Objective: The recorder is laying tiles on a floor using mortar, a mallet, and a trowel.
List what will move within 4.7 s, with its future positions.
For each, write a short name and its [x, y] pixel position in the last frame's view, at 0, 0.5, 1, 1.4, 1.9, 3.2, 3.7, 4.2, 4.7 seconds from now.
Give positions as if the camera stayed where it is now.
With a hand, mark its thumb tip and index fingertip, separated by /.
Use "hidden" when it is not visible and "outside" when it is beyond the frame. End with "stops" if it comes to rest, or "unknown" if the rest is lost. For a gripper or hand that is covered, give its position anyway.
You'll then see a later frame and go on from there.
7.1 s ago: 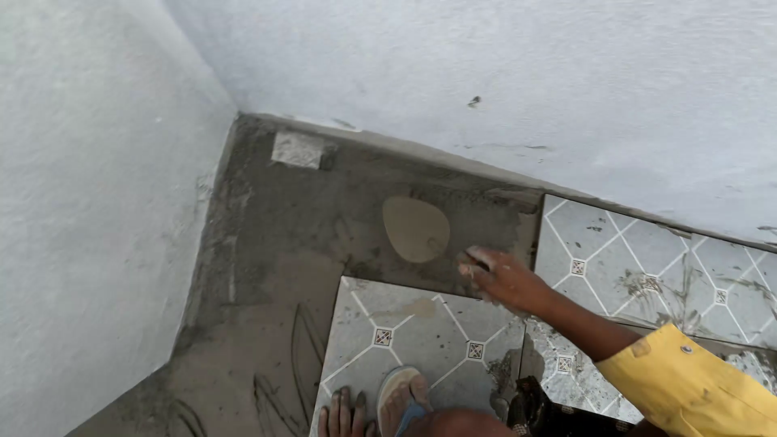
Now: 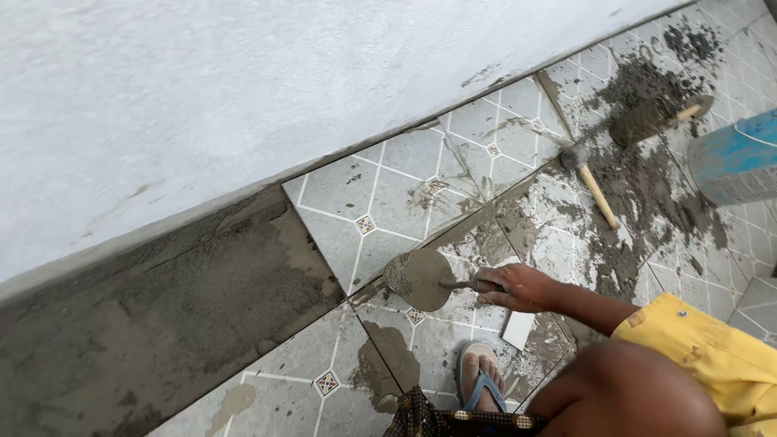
trowel with orange handle: [435, 282] [290, 256] outside outside [159, 272] [351, 237] [553, 317] [418, 240] [302, 268]
right hand: [482, 299]/[480, 284] [345, 284]/[344, 254] outside outside [195, 313]/[198, 281] [378, 256]/[393, 252] [546, 281]/[542, 287] [467, 251]/[472, 238] [344, 271]/[336, 258]

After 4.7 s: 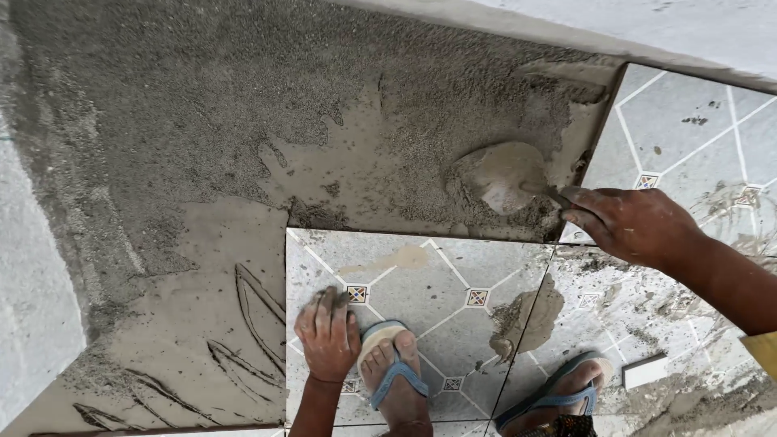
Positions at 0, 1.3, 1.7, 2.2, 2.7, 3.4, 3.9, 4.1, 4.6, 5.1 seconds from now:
trowel with orange handle: [520, 182] [492, 147] [414, 172] [441, 279] [488, 119] [316, 167] [463, 268] [503, 116] [309, 133] [463, 265]
right hand: [574, 226]/[565, 201] [555, 196]/[550, 174] [471, 204]/[459, 176] [516, 280]/[489, 261] [541, 175]/[534, 157] [371, 187]/[376, 159] [529, 291]/[522, 266] [549, 171]/[545, 155] [355, 168]/[370, 145] [525, 297]/[516, 273]

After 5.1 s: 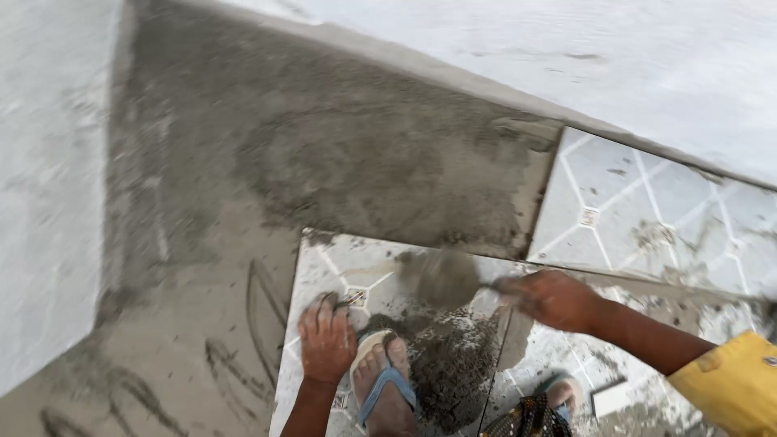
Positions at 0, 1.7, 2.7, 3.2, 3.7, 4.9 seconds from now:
trowel with orange handle: [456, 280] [735, 410] [721, 423] [692, 211] [759, 282] [169, 128]
right hand: [510, 301]/[499, 288] outside [772, 426]/[776, 426] [685, 209]/[679, 209] [734, 310]/[729, 307] [197, 206]/[184, 175]

